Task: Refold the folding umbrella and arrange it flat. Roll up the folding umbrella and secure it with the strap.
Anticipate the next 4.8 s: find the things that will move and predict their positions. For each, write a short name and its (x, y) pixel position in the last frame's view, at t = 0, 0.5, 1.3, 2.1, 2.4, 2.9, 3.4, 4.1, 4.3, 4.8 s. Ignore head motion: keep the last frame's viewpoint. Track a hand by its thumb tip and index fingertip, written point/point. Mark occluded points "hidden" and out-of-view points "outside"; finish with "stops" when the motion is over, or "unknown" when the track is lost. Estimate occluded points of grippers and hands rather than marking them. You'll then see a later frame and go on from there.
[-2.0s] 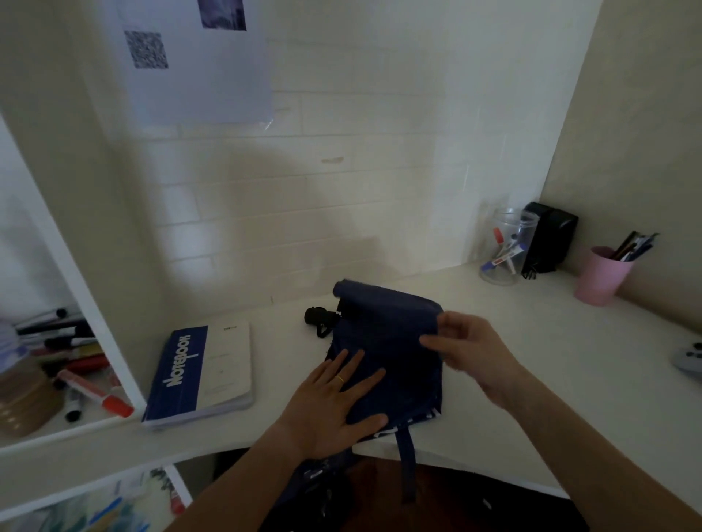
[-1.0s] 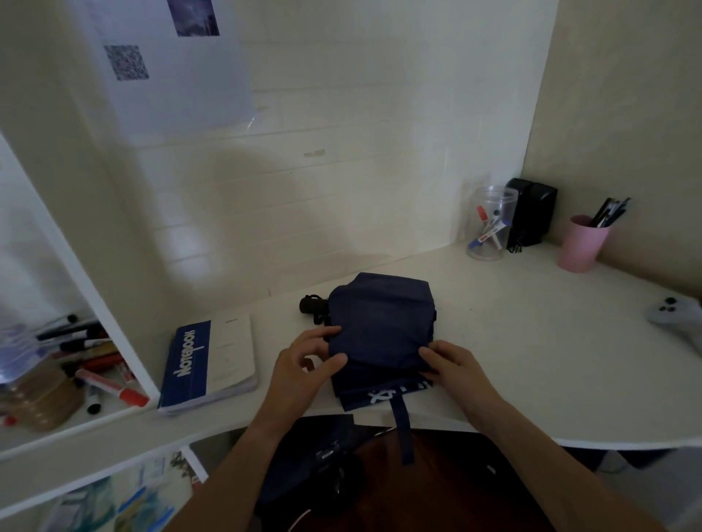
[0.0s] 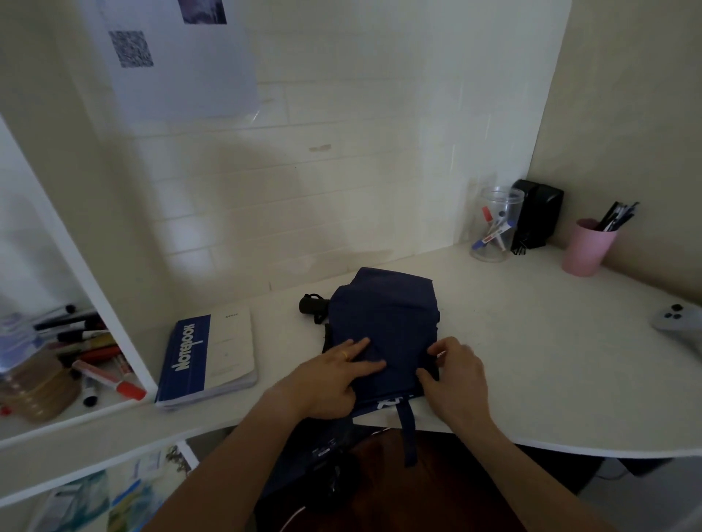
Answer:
navy blue folding umbrella: (381, 326) (382, 321) (383, 323) (382, 341) (381, 346) stops
left hand: (348, 387)/(385, 354) (361, 337)/(372, 332) (378, 376)/(382, 340) (378, 379)/(375, 359) (344, 317)/(346, 304) (387, 377)/(389, 343) (382, 340)/(379, 330) (397, 383)/(397, 345) (397, 384)/(397, 346) (399, 391)/(400, 354)
right hand: (420, 370)/(429, 354) (387, 368)/(384, 328) (408, 262)/(413, 263) (422, 392)/(416, 389) (421, 389)/(415, 387) (392, 338)/(382, 319) (394, 375)/(388, 337) (398, 324)/(396, 320) (400, 331)/(400, 320) (405, 341)/(406, 333)

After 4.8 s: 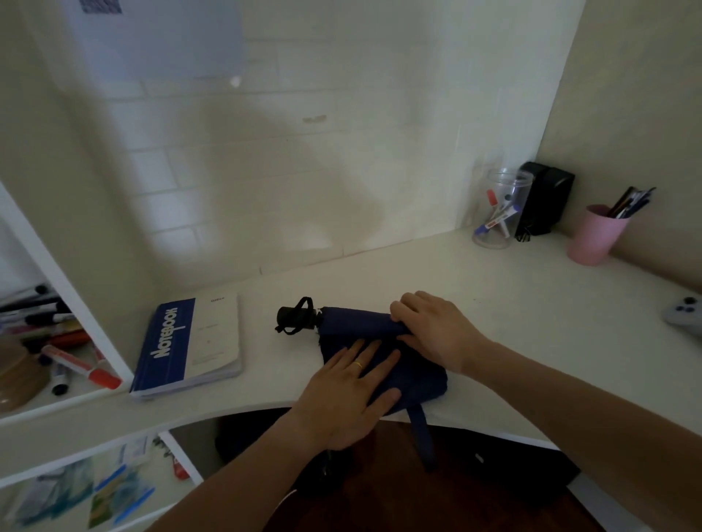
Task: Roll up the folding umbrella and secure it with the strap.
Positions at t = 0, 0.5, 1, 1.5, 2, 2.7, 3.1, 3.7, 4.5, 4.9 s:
navy blue folding umbrella: (378, 338) (383, 345) (393, 342) (400, 345) (399, 351) (419, 355) (437, 368) stops
left hand: (394, 386)/(396, 346) (366, 332)/(368, 315) (384, 341)/(380, 317) (377, 355)/(381, 338) (394, 357)/(393, 328) (404, 368)/(406, 343) (429, 387)/(429, 361) (437, 376)/(434, 343) (428, 389)/(437, 363) (428, 384)/(436, 356)
right hand: (402, 333)/(403, 323) (408, 340)/(405, 332) (425, 336)/(411, 316) (432, 344)/(429, 335) (440, 362)/(426, 337) (477, 467)/(459, 428) (475, 366)/(470, 362) (479, 346)/(469, 350) (473, 354)/(472, 351) (472, 346)/(467, 335)

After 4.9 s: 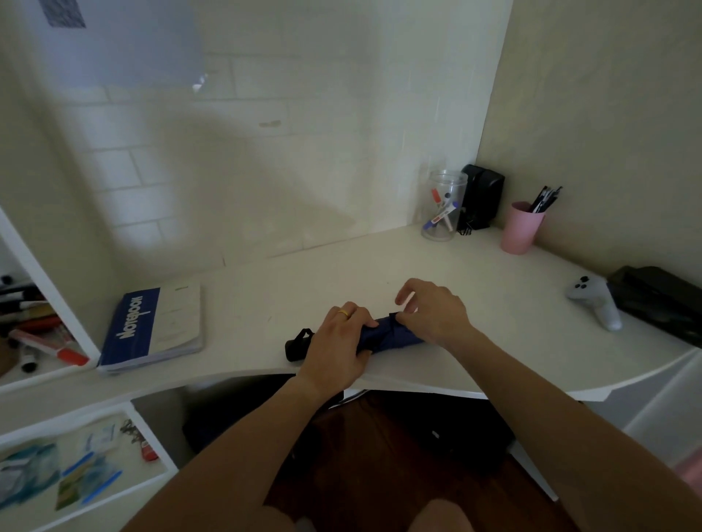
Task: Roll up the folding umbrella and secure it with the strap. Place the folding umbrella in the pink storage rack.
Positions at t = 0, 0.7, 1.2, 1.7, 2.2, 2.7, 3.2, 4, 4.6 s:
navy blue folding umbrella: (371, 337) (364, 281) (363, 275) (355, 254) (368, 246) (463, 371) outside outside outside
left hand: (364, 350)/(370, 326) (376, 255)/(360, 263) (360, 174)/(347, 198) (394, 192)/(374, 190) (402, 198)/(387, 233) (410, 330)/(399, 320) outside outside outside
right hand: (400, 316)/(397, 307) (376, 329)/(398, 286) (389, 293)/(378, 254) (405, 269)/(378, 263) (403, 285)/(420, 266) (608, 382)/(618, 348) outside outside outside

